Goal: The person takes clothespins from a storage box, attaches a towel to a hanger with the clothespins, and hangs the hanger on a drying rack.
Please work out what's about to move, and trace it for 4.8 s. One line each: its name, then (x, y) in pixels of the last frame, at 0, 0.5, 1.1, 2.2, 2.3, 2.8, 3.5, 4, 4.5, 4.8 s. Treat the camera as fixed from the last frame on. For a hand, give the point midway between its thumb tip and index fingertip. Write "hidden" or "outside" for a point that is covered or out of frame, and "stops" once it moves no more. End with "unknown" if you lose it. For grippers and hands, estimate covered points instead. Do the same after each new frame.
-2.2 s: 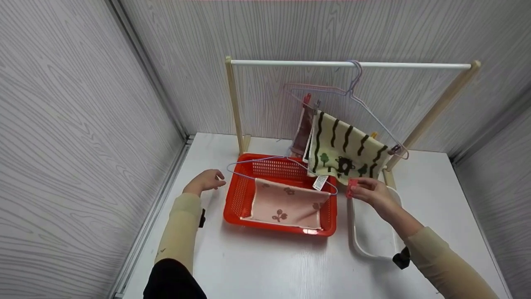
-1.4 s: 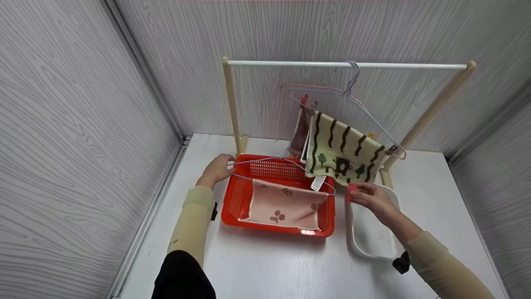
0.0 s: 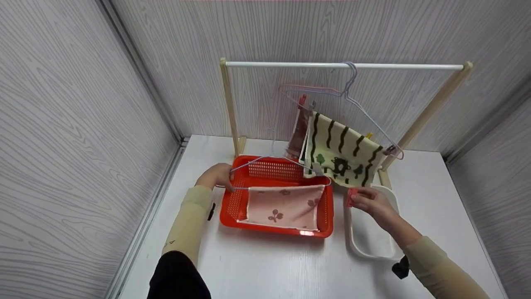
blue wire hanger: (276, 169) (269, 172) (268, 171) (273, 177) (274, 176) (278, 166) (286, 149) (294, 141) (300, 140) (302, 138)
pink flowered towel: (282, 208) (280, 209) (281, 209) (281, 209) (281, 209) (285, 203) (293, 192) (306, 183) (312, 181) (315, 180)
red clothespin: (352, 197) (352, 198) (352, 199) (354, 200) (355, 199) (356, 199) (359, 199) (361, 198) (361, 196) (362, 192)
left hand: (231, 182) (225, 191) (234, 182) (227, 177) (228, 175) (229, 167) (231, 152) (239, 145) (244, 144) (247, 142)
right hand: (346, 190) (347, 191) (346, 192) (348, 192) (349, 192) (351, 191) (354, 190) (355, 190) (356, 188) (358, 184)

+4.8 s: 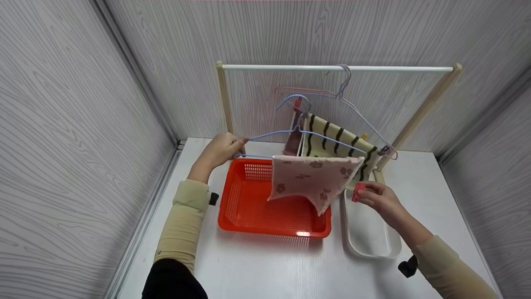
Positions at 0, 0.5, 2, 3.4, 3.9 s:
blue wire hanger: (299, 139) (304, 136) (316, 140) (316, 144) (315, 145)
pink flowered towel: (312, 180) (316, 178) (324, 184) (321, 188) (321, 190)
red clothespin: (358, 192) (359, 185) (313, 158) (287, 159) (286, 159)
left hand: (244, 144) (246, 142) (258, 146) stops
right hand: (354, 184) (353, 177) (312, 153) (284, 155) (284, 156)

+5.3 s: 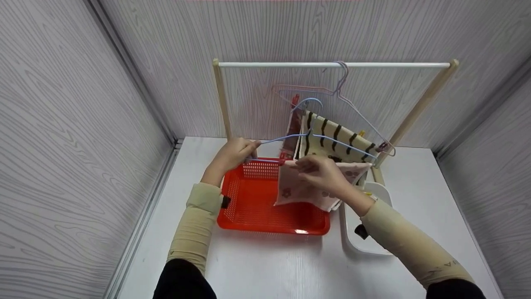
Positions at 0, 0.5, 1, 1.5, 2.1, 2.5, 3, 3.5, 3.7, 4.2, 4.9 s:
right hand: (294, 167) (306, 175) (317, 182) (326, 187) (343, 190) (357, 190) (366, 192) (367, 193) (366, 192) (363, 191) (362, 199)

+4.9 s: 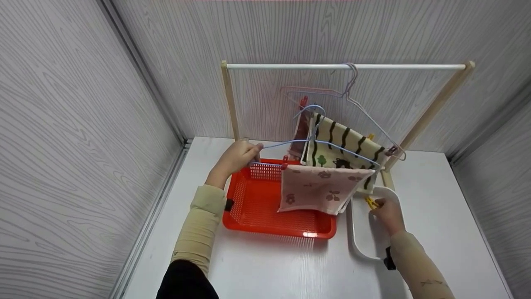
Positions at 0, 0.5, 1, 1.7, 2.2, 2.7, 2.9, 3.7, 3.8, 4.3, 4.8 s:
yellow clothespin: (373, 203) (372, 205) (369, 206) (371, 203) (373, 201) (375, 198) (375, 196) (381, 189) (381, 188) (384, 179) (383, 180)
right hand: (370, 204) (370, 206) (367, 204) (370, 201) (374, 197) (376, 192) (377, 190) (382, 183) (381, 181) (385, 176) (387, 174)

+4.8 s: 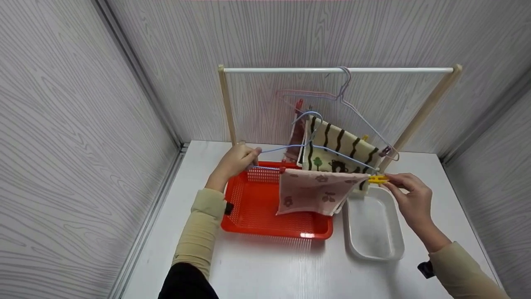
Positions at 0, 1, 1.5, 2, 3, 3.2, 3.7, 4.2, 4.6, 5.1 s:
blue wire hanger: (310, 152) (311, 155) (310, 154) (310, 155) (312, 152) (312, 149) (314, 136) (319, 116) (323, 104) (324, 101)
pink flowered towel: (318, 192) (316, 193) (316, 192) (317, 193) (320, 192) (320, 189) (324, 183) (328, 171) (334, 158) (334, 158)
red clothespin: (283, 168) (283, 170) (283, 169) (283, 171) (286, 169) (285, 165) (287, 153) (291, 134) (297, 122) (298, 122)
left hand: (256, 154) (257, 154) (256, 155) (256, 156) (259, 155) (259, 152) (261, 135) (262, 116) (266, 102) (266, 102)
right hand: (381, 174) (374, 179) (369, 174) (365, 168) (361, 161) (362, 157) (365, 148) (372, 129) (379, 115) (378, 111)

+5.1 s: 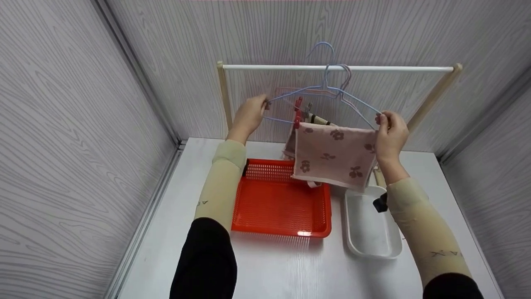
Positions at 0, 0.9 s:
right hand: (378, 110) (374, 120)

